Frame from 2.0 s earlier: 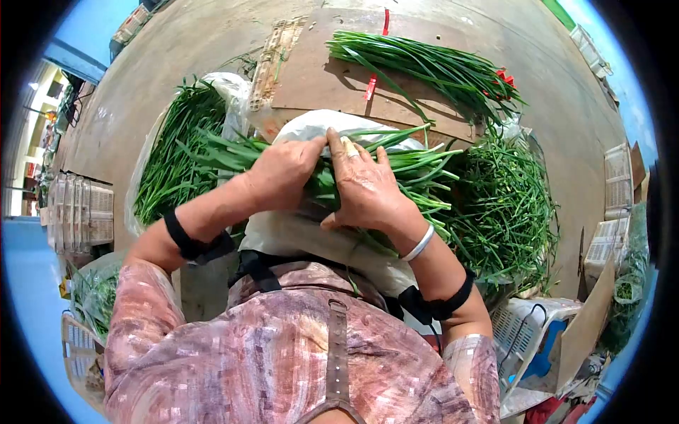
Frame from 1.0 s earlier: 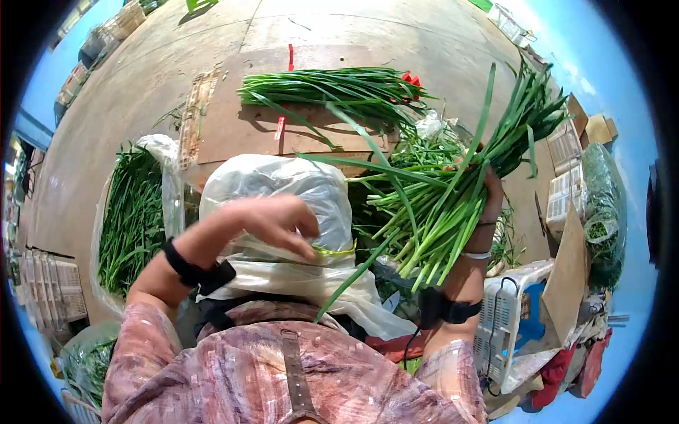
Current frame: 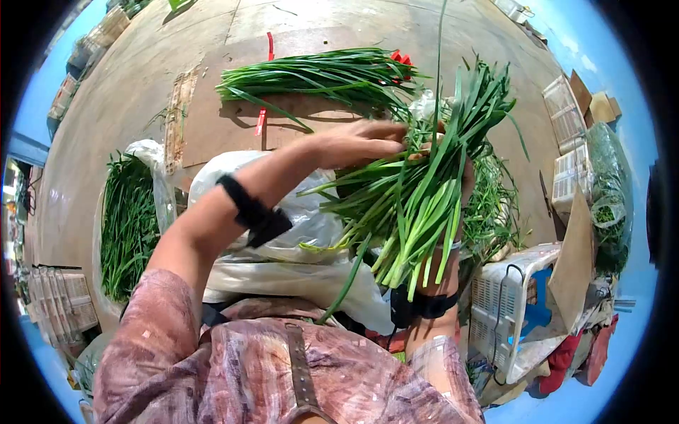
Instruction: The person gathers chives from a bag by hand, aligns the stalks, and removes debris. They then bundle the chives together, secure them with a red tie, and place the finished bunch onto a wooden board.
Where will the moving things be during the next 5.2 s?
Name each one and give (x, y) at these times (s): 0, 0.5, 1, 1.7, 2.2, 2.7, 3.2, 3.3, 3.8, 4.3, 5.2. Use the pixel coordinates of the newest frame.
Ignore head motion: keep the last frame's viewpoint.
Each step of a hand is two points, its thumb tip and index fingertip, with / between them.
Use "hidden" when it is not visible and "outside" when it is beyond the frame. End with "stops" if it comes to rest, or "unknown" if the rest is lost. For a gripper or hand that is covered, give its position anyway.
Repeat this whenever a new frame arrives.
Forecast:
bunch of green chives: (437, 170) (323, 99) (275, 105) (273, 107) (275, 109) (273, 104) (288, 111) (285, 114) (281, 110) (298, 98) (313, 98)
left hand: (402, 174)/(420, 143) (269, 131)/(311, 135) (246, 124)/(282, 128) (244, 134)/(272, 127) (257, 142)/(284, 136) (260, 146)/(288, 141) (254, 144)/(286, 141) (246, 143)/(280, 139) (262, 141)/(293, 141) (328, 142)/(341, 147) (329, 165)/(330, 163)
right hand: (466, 150)/(438, 123) (341, 55)/(305, 48) (285, 68)/(261, 78) (368, 132)/(357, 146) (276, 127)/(272, 133) (442, 79)/(408, 86) (335, 144)/(339, 152) (331, 154)/(336, 158) (325, 130)/(319, 142) (302, 150)/(316, 136) (333, 147)/(335, 144)

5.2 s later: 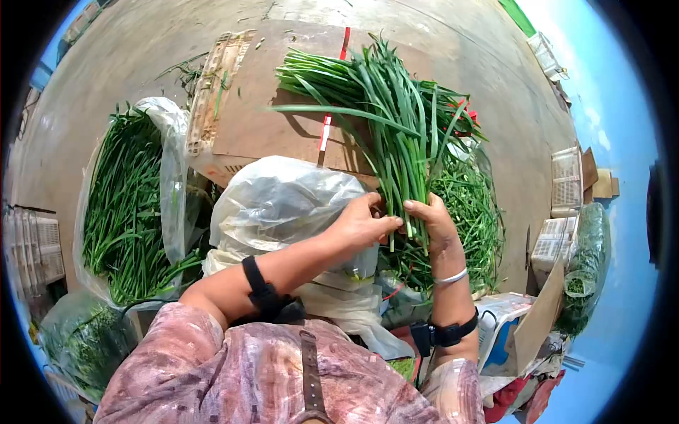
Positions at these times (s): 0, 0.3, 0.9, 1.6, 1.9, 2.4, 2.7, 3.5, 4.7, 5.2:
bunch of green chives: (399, 138) (407, 145) (416, 131) (596, 279) (542, 294) (541, 274) (541, 285) (515, 208) (330, 150) (361, 183)
left hand: (402, 219)/(395, 210) (400, 200)/(396, 199) (393, 162)/(399, 166) (448, 206)/(454, 215) (440, 261)/(440, 239) (432, 247)/(425, 228) (421, 288)/(434, 259) (546, 251)/(556, 244) (309, 141)/(371, 115) (348, 182)/(389, 172)
right hand: (407, 200)/(401, 189) (414, 196)/(407, 185) (431, 183)/(425, 173) (567, 358)/(586, 329) (560, 333)/(573, 308) (559, 327)/(567, 298) (562, 332)/(567, 306) (525, 300)/(540, 263) (412, 254)/(416, 257) (474, 224)/(461, 227)

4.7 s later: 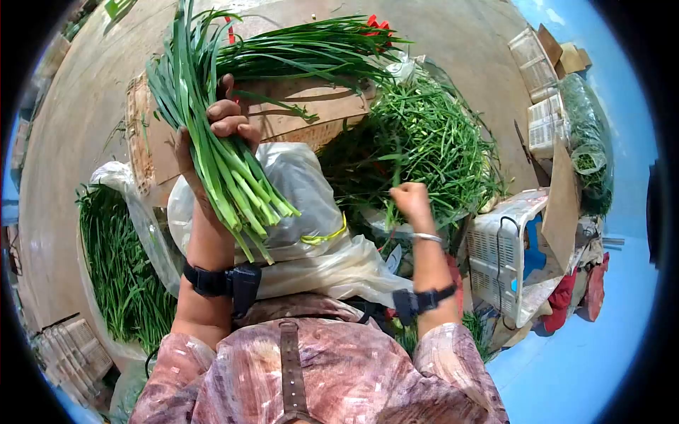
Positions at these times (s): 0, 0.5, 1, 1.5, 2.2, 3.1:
bunch of green chives: (204, 127) (259, 140) (226, 128) (159, 132) (171, 143) (173, 54)
left hand: (177, 131)/(230, 74) (238, 145)/(288, 115) (199, 124)/(238, 81) (137, 142)/(173, 85) (146, 152)/(188, 97) (207, 108)/(203, 72)
right hand: (390, 188)/(397, 190) (406, 121)/(396, 131) (273, 115)/(285, 130) (323, 160)/(327, 148) (434, 140)/(435, 125) (181, 107)/(179, 63)

